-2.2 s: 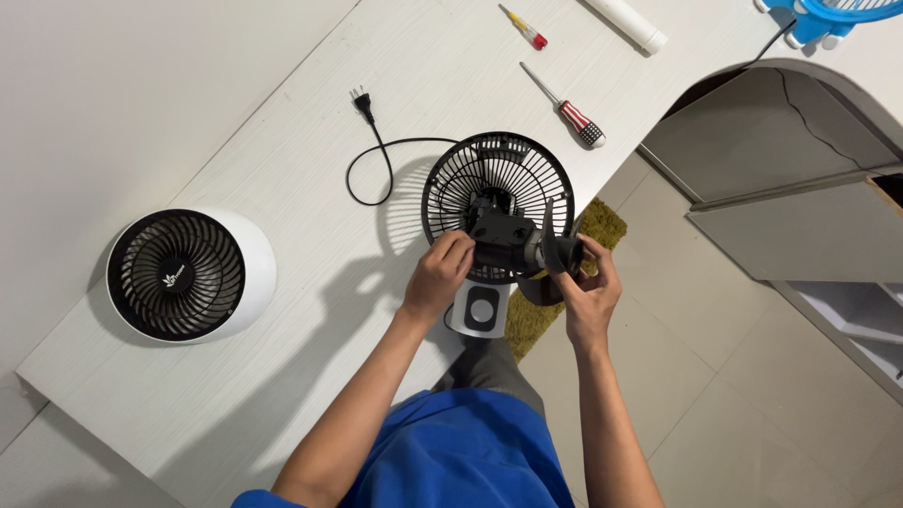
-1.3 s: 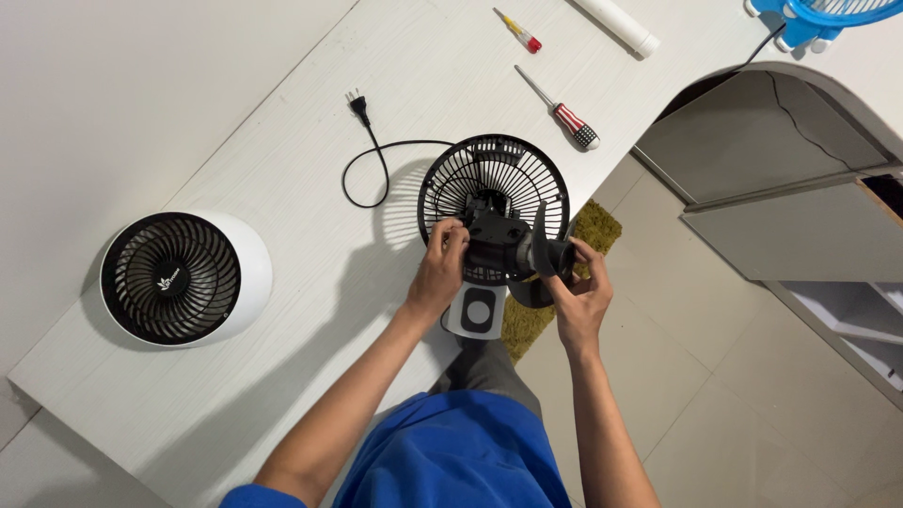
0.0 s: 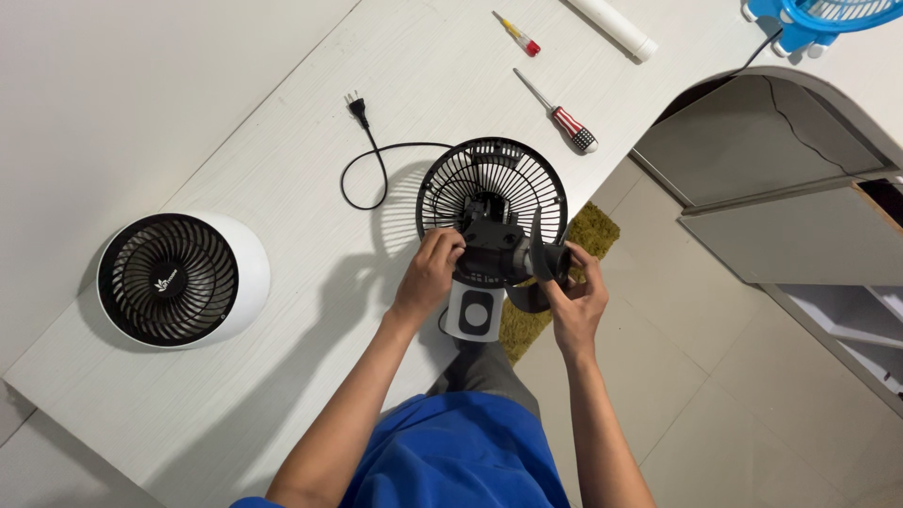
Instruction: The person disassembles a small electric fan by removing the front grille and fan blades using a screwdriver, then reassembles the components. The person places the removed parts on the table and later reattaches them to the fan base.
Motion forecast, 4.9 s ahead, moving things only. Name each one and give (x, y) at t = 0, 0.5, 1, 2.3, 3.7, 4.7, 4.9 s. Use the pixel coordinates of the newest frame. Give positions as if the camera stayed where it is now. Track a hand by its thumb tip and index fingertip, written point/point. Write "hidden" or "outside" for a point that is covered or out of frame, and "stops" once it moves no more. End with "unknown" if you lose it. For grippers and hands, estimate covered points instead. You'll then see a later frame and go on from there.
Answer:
left hand: (463, 248)/(460, 247) (400, 275)/(400, 269) (416, 280)/(415, 277) (464, 229)/(466, 218) (457, 247)/(455, 242) (455, 250)/(454, 246) (444, 239)/(451, 237)

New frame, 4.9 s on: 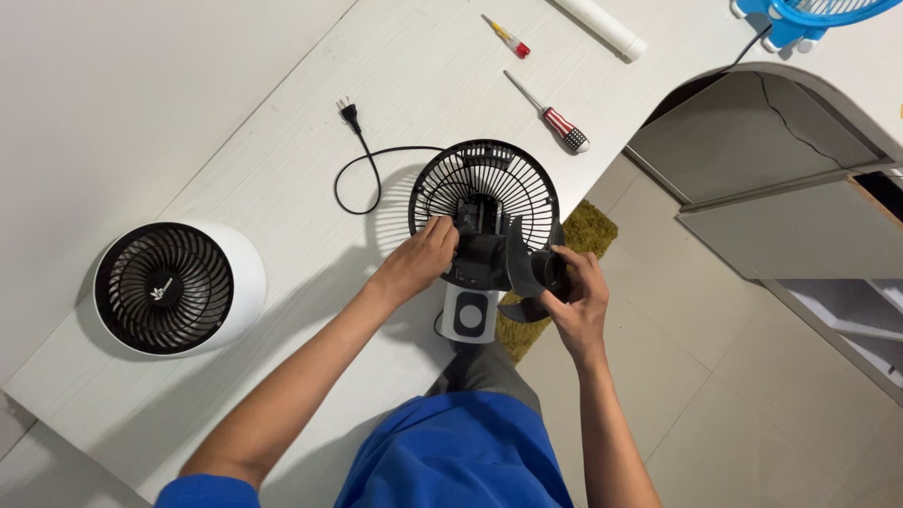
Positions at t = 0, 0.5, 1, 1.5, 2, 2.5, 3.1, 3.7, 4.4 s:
black fan blade and motor assembly: (514, 265) (512, 265) (514, 264) (523, 257) (523, 260) (526, 259) (522, 259) (517, 249) (522, 224)
left hand: (438, 242)/(446, 240) (454, 245)/(450, 241) (451, 229)/(437, 234) (407, 283)/(405, 285) (413, 278)/(409, 274) (413, 276)/(407, 268) (458, 246)/(458, 240) (467, 210)/(461, 213) (460, 202)/(471, 204)
right hand: (536, 286)/(551, 250) (531, 283)/(545, 246) (536, 282)/(553, 246) (544, 275)/(561, 241) (545, 276)/(561, 243) (547, 275)/(565, 242) (546, 274)/(560, 239) (538, 266)/(548, 225) (538, 240)/(555, 202)

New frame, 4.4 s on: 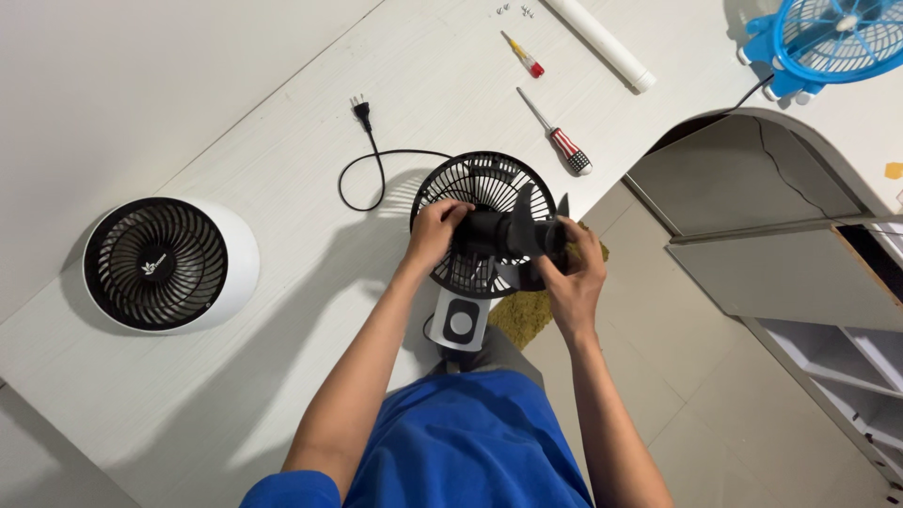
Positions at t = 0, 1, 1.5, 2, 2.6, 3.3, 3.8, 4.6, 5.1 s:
black fan blade and motor assembly: (522, 236) (520, 219) (515, 211) (507, 212) (504, 214) (506, 210) (506, 213) (500, 219) (495, 217)
left hand: (464, 208)/(473, 210) (459, 230)/(465, 211) (461, 234)/(464, 212) (464, 234)/(464, 211) (452, 230)/(459, 203) (498, 284)/(469, 258) (502, 283)/(486, 264) (497, 282)/(481, 269) (466, 285)/(465, 271)
right hand: (538, 252)/(558, 218) (520, 219)/(550, 195) (507, 210)/(542, 184) (494, 218)/(523, 187) (490, 224)/(517, 190) (493, 224)/(520, 189) (492, 225)/(520, 192) (485, 233)/(514, 202) (484, 236)/(510, 194)

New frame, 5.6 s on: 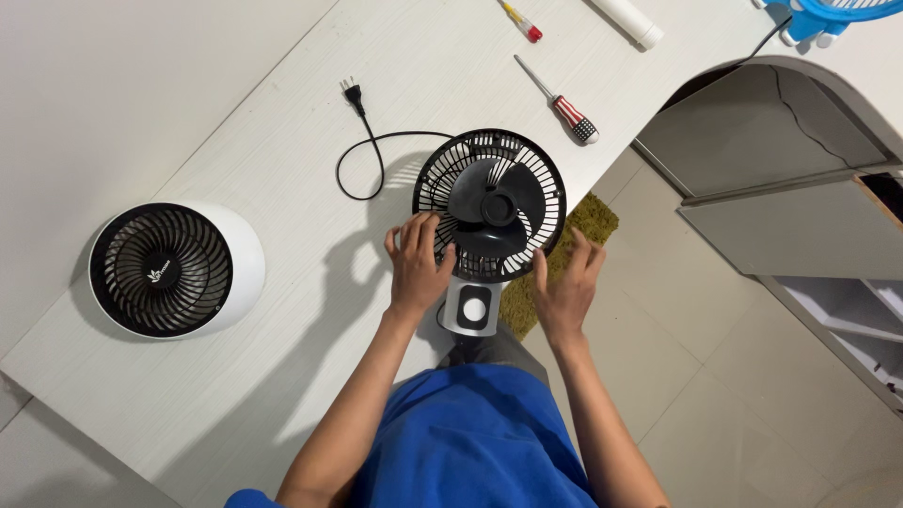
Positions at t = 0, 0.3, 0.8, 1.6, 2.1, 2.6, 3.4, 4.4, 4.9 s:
fan body with black rear grille and white control box: (487, 216) (487, 221) (488, 208) (470, 152) (427, 97) (403, 76) (397, 65) (388, 70) (388, 70)
black fan blade and motor assembly: (495, 209) (496, 213) (492, 200) (473, 141) (428, 83) (402, 60) (393, 45) (380, 48) (380, 48)
left hand: (452, 246)/(437, 218) (458, 260)/(435, 214) (443, 240)/(405, 228) (465, 208)/(429, 199) (432, 156)/(396, 156) (410, 137)/(373, 144) (397, 138)/(368, 153) (427, 285)/(414, 273) (427, 284)/(417, 270)
right hand: (538, 253)/(575, 231) (514, 269)/(540, 250) (533, 243)/(546, 222) (523, 169)/(524, 139) (482, 106)/(476, 74) (456, 84)/(449, 55) (455, 86)/(463, 56) (449, 264)/(434, 254) (438, 258)/(436, 253)

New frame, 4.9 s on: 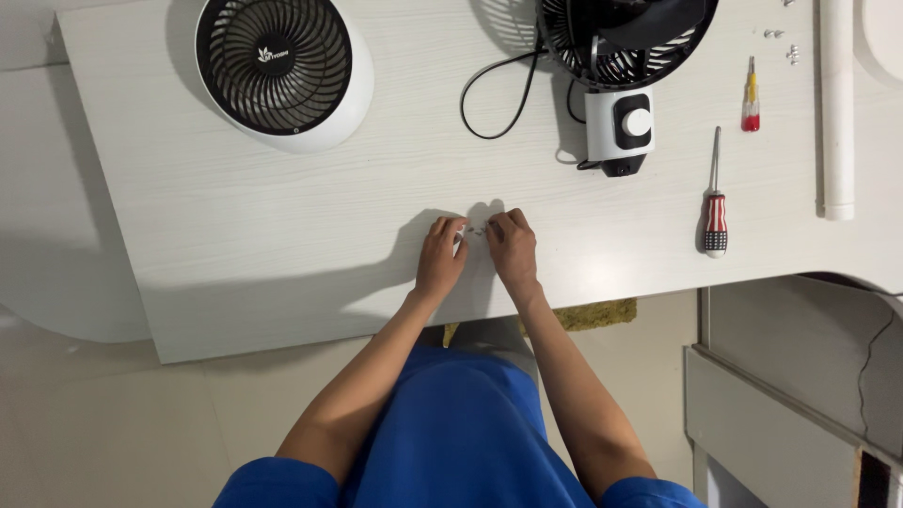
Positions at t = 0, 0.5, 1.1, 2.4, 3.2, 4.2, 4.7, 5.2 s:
small screw: (480, 231) (494, 223) (508, 218) (537, 241) (694, 209) (753, 120) (757, 109) (753, 112)
small screw: (464, 230) (471, 221) (475, 202) (484, 201) (671, 198) (746, 111) stops
left hand: (464, 240)/(465, 222) (469, 235)/(470, 223) (477, 209)/(473, 209) (469, 210)/(477, 207) (658, 206)/(658, 200) (724, 125)/(728, 120) stops
right hand: (491, 227)/(493, 222) (498, 220)/(500, 217) (506, 222)/(509, 219) (531, 243)/(533, 235) (682, 212)/(682, 208) (733, 133)/(738, 126) (736, 124)/(744, 114) (735, 124)/(739, 119)

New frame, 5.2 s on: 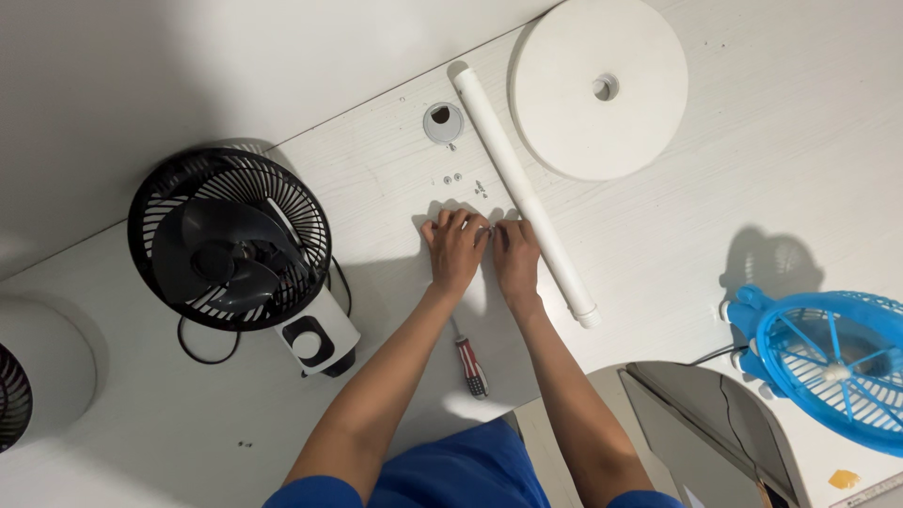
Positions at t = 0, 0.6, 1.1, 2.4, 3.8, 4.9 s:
small screw: (241, 443) (241, 443) (241, 443) (249, 425) (340, 427) (469, 234)
small screw: (250, 444) (250, 444) (250, 444) (262, 421) (370, 439) (499, 263)
left hand: (486, 232)/(484, 227) (480, 260)/(477, 243) (414, 359)/(407, 343) (273, 410)/(266, 403) (362, 405)/(358, 399) (471, 227)/(471, 221)
right hand: (497, 230)/(498, 224) (500, 270)/(507, 256) (428, 364)/(436, 352) (282, 408)/(284, 404) (378, 413)/(385, 410) (493, 256)/(498, 253)

